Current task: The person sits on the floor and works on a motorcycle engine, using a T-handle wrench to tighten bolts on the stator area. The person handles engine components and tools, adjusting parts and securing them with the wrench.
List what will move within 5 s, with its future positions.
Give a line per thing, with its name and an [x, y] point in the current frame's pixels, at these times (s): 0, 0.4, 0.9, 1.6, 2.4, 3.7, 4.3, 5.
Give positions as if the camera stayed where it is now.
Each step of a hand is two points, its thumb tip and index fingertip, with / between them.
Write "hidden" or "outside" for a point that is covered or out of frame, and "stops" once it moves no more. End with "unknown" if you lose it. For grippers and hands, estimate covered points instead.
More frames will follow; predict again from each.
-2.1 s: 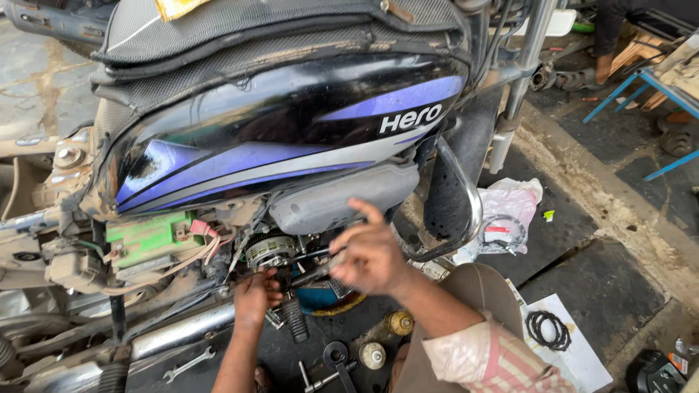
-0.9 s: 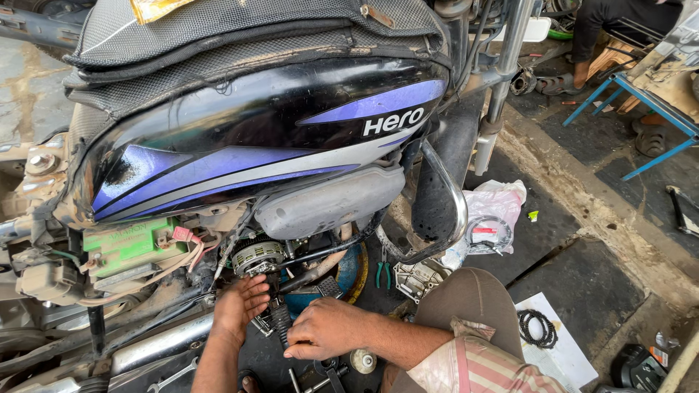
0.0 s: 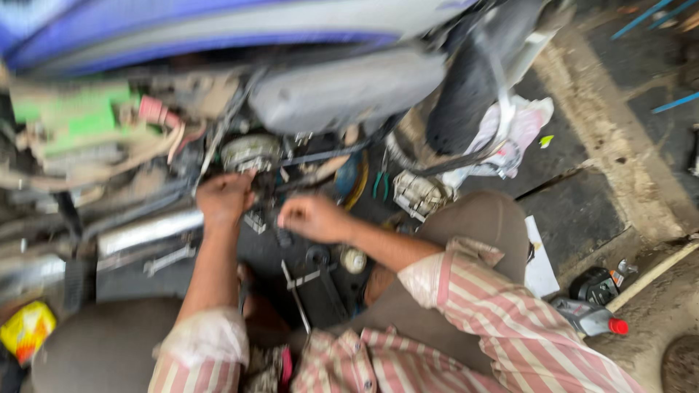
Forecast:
left hand: [251, 168]/[248, 180] [258, 166]/[270, 174] [251, 157]/[245, 169] [251, 160]/[251, 172] [246, 160]/[252, 166] [246, 182]/[246, 184] outside outside
right hand: [281, 222]/[283, 223] [282, 164]/[279, 169] [277, 149]/[261, 159] [267, 153]/[265, 158] [275, 154]/[261, 162] [316, 246]/[317, 244] [309, 269]/[310, 268] [292, 277]/[287, 268]

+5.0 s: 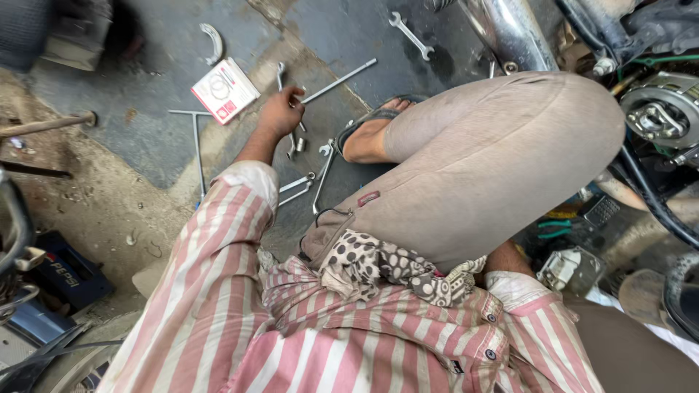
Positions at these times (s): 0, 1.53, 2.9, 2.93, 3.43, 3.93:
left hand: [300, 102]/[297, 92] [381, 214]/[387, 188] [648, 213]/[646, 195] [638, 215]/[635, 195] [426, 38]/[421, 29] unknown
right hand: [442, 186]/[446, 175] [349, 203]/[347, 190] [538, 149]/[530, 139] [542, 145]/[533, 136] [538, 126]/[530, 122] [578, 114]/[575, 103]

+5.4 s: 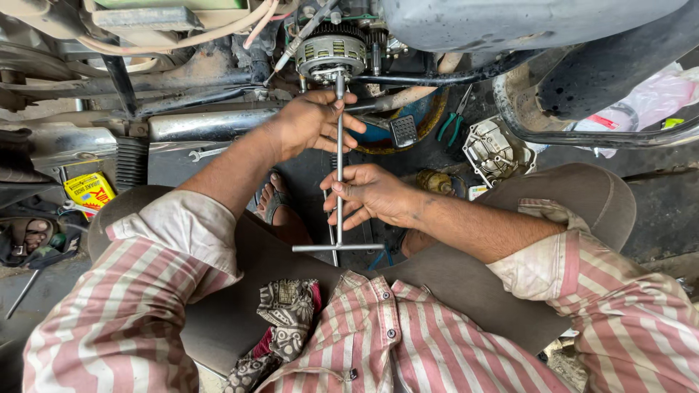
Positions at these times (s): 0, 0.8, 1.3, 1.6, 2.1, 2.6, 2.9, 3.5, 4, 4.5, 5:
long steel T-handle socket wrench: [340, 175] [346, 170] [339, 167] [342, 163] [337, 162] [339, 161] [339, 164] [334, 159] [340, 158] [335, 157] [332, 166]
left hand: [340, 104]/[355, 104] [343, 108]/[361, 112] [341, 116]/[358, 113] [344, 116]/[344, 120] [342, 106]/[341, 112] [326, 78]/[336, 99] [312, 66]/[339, 84] [309, 62]/[334, 86] [331, 91]/[350, 103] [339, 111]/[341, 108] [334, 115]/[340, 114]
right hand: [334, 183]/[324, 189] [342, 180]/[324, 166] [334, 194]/[317, 176] [338, 198]/[323, 181] [336, 200]/[319, 184] [336, 201]/[321, 184] [335, 203]/[320, 189] [334, 178]/[325, 173] [333, 168]/[327, 165] [335, 167]/[323, 165] [327, 177]/[320, 177]

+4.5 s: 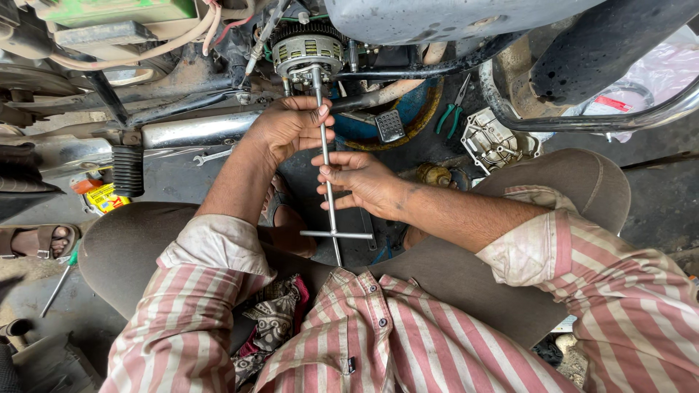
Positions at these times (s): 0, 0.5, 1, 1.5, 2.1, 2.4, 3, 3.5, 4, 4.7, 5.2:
long steel T-handle socket wrench: [325, 157] [325, 165] [322, 167] [326, 167] [324, 164] [325, 163] [322, 165] [312, 167] [314, 163] [318, 165] [313, 167]
left hand: [327, 109]/[331, 106] [324, 114]/[331, 112] [326, 126]/[331, 123] [319, 122]/[333, 112] [326, 122]/[330, 121] [322, 114]/[332, 118] [318, 114]/[327, 118] [308, 118]/[321, 116] [308, 117]/[320, 109] [311, 127]/[326, 113] [315, 115]/[326, 118]
right hand: [324, 168]/[314, 165] [319, 177]/[313, 177] [323, 172]/[310, 168] [320, 181]/[312, 172] [317, 184]/[309, 172] [317, 186]/[307, 173] [317, 189]/[306, 176] [305, 191]/[295, 180] [311, 184]/[305, 179] [316, 182]/[305, 180] [309, 196]/[297, 180]

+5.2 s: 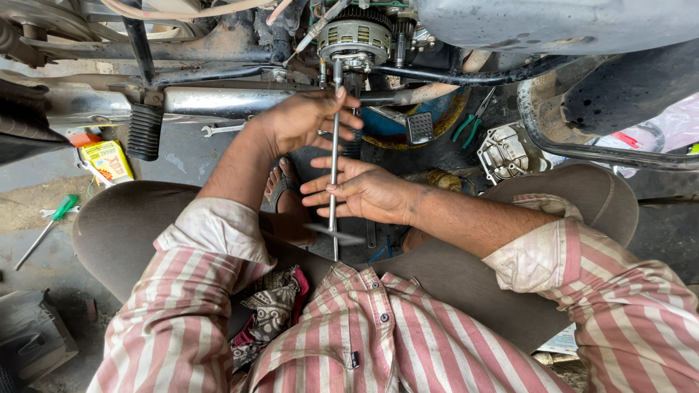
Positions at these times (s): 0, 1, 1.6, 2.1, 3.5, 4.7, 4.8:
long steel T-handle socket wrench: [334, 153] [332, 150] [341, 151] [357, 148] [355, 149] [342, 158] [341, 150]
left hand: [346, 101]/[353, 106] [343, 91]/[355, 89] [347, 99]/[354, 96] [362, 102]/[373, 94] [363, 113]/[367, 110] [346, 202]/[343, 212] [345, 193]/[340, 206]
right hand: [329, 182]/[315, 165] [330, 188]/[314, 167] [335, 189]/[325, 185] [345, 188]/[337, 181] [349, 184]/[337, 166] [356, 171]/[346, 156] [362, 198]/[353, 173]

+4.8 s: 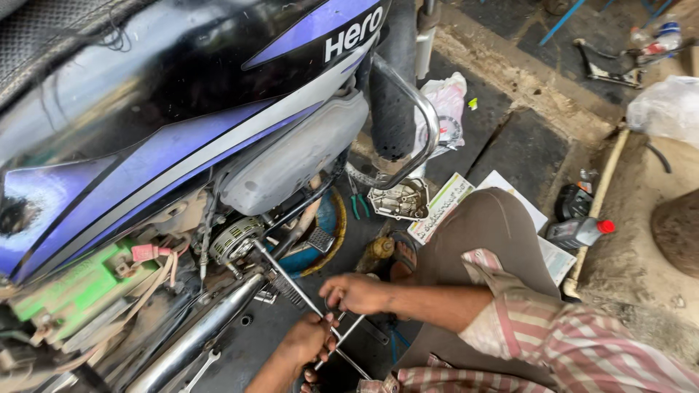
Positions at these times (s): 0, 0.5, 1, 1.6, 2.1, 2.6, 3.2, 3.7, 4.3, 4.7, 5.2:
long steel T-handle socket wrench: [299, 293] [309, 288] [307, 288] [305, 290] [297, 278] [303, 285] [299, 283] [292, 281] [304, 279] [297, 275] [299, 273]
left hand: [329, 316]/[335, 329] [337, 314]/[337, 320] [286, 263]/[293, 268] [277, 266]/[287, 270] [331, 304]/[340, 314] [335, 301]/[341, 315] [323, 295]/[330, 306] [318, 288]/[324, 300] [317, 281]/[322, 294] [317, 278]/[321, 289] [312, 273]/[319, 283]
right hand: [343, 307]/[322, 298] [349, 313]/[344, 313] [358, 323]/[357, 325] [352, 324]/[349, 320] [346, 314]/[334, 321] [346, 372]/[317, 348] [368, 344]/[359, 298] [343, 346]/[338, 293] [353, 303]/[345, 331] [353, 301]/[339, 305] [353, 309]/[357, 285]

